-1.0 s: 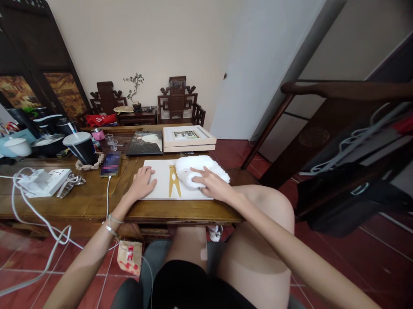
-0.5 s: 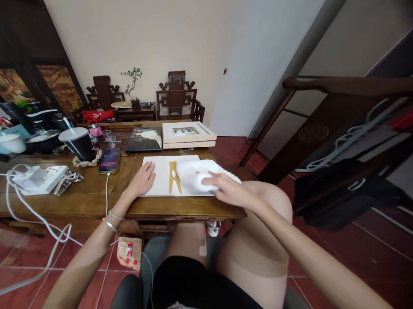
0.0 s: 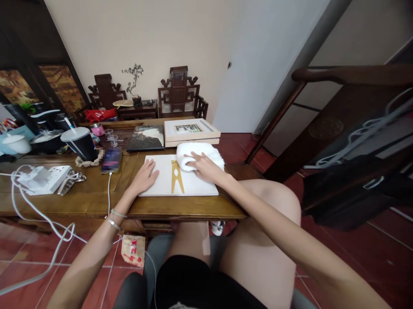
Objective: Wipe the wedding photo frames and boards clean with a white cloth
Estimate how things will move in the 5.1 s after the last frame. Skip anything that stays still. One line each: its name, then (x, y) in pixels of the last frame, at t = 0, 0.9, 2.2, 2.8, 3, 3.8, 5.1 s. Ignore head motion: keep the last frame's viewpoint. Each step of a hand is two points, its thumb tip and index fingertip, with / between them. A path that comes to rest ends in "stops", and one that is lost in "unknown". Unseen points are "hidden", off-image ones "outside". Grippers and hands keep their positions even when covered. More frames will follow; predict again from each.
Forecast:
white cloth: (199, 157) (197, 155) (211, 189) (186, 164) (189, 186) (186, 186) (177, 160)
left hand: (157, 171)/(156, 163) (154, 170)/(155, 162) (154, 170)/(156, 162) (154, 170)/(156, 162) (154, 170)/(155, 162) (154, 170)/(156, 163) (150, 164)/(153, 156)
right hand: (200, 169)/(184, 167) (198, 165)/(184, 163) (227, 206)/(207, 209) (183, 179)/(169, 176) (192, 204)/(173, 203) (188, 204)/(170, 205) (167, 171)/(159, 170)

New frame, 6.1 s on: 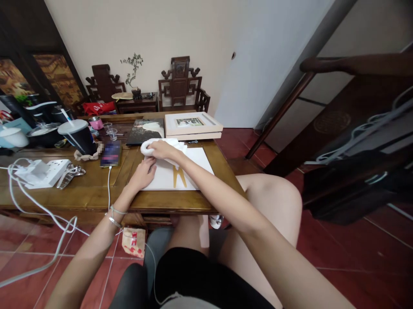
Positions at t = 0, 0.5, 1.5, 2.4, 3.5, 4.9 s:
white cloth: (163, 148) (200, 149) (206, 161) (204, 160) (211, 177) (200, 149)
right hand: (154, 152)/(152, 155) (201, 158)/(189, 156) (214, 175)/(200, 176) (211, 176)/(197, 177) (223, 196)/(204, 198) (194, 158)/(193, 160)

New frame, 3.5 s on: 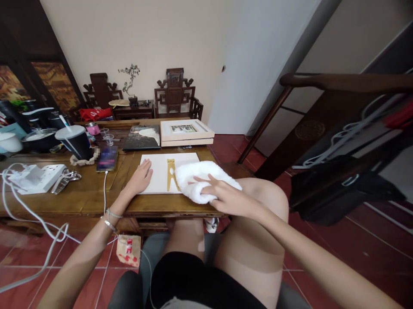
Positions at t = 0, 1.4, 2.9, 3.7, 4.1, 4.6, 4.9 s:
white cloth: (204, 180) (194, 154) (182, 165) (177, 169) (174, 166) (176, 160) (162, 167)
left hand: (152, 170)/(153, 163) (152, 171)/(153, 163) (150, 171)/(153, 163) (151, 171)/(153, 163) (150, 170)/(154, 162) (150, 169)/(154, 161) (134, 156)/(142, 152)
right hand: (215, 199)/(197, 200) (189, 163)/(188, 164) (177, 175)/(168, 174) (168, 181)/(159, 178) (168, 184)/(158, 181) (167, 174)/(159, 171) (155, 185)/(145, 184)

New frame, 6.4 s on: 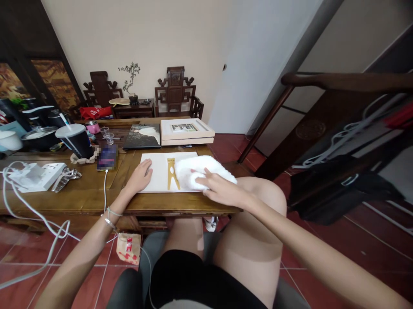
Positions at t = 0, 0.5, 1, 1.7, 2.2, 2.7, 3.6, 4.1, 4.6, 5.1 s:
white cloth: (203, 173) (193, 153) (206, 184) (200, 167) (196, 160) (204, 177) (195, 183) (180, 156) (181, 183) (173, 160)
right hand: (205, 189)/(197, 190) (187, 156)/(187, 159) (213, 197)/(211, 201) (202, 182)/(197, 183) (196, 166)/(194, 169) (209, 198)/(202, 199) (197, 203)/(187, 204) (171, 165)/(164, 163) (178, 201)/(167, 199) (167, 177)/(158, 173)

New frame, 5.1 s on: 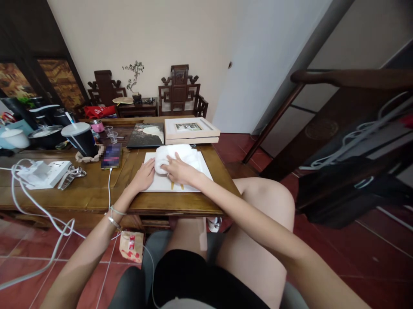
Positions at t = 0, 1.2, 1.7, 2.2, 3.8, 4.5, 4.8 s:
white cloth: (177, 159) (175, 177) (164, 151) hidden hidden (211, 182) (199, 154)
left hand: (154, 168)/(159, 161) (152, 160)/(153, 156) (155, 168)/(158, 163) stops
right hand: (170, 176)/(162, 172) (175, 192)/(166, 191) (151, 152)/(153, 155) unknown

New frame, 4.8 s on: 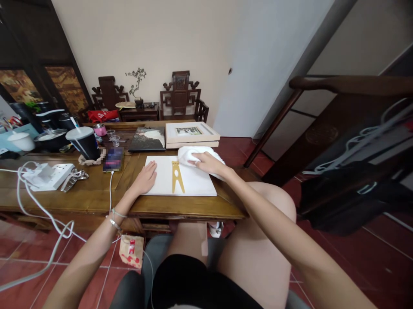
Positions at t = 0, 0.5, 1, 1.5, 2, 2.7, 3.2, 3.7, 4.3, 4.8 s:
white cloth: (199, 158) (211, 184) (191, 158) (189, 178) (182, 165) (178, 161) (179, 179) (165, 168) (173, 156) (191, 155)
left hand: (156, 172)/(158, 164) (156, 172)/(159, 164) (155, 172)/(157, 164) (156, 172)/(158, 164) (155, 172)/(157, 164) (156, 171)/(159, 163) (156, 172)/(159, 164) (136, 157)/(145, 154) (155, 172)/(159, 165) (157, 172)/(157, 164)
right hand: (195, 163)/(197, 165) (213, 193)/(212, 196) (181, 165)/(177, 168) (190, 190)/(180, 192) (175, 180)/(168, 178) (169, 173)/(162, 170) (180, 192)/(172, 193) (158, 186)/(149, 182) (158, 157)/(158, 160) (180, 154)/(180, 155)

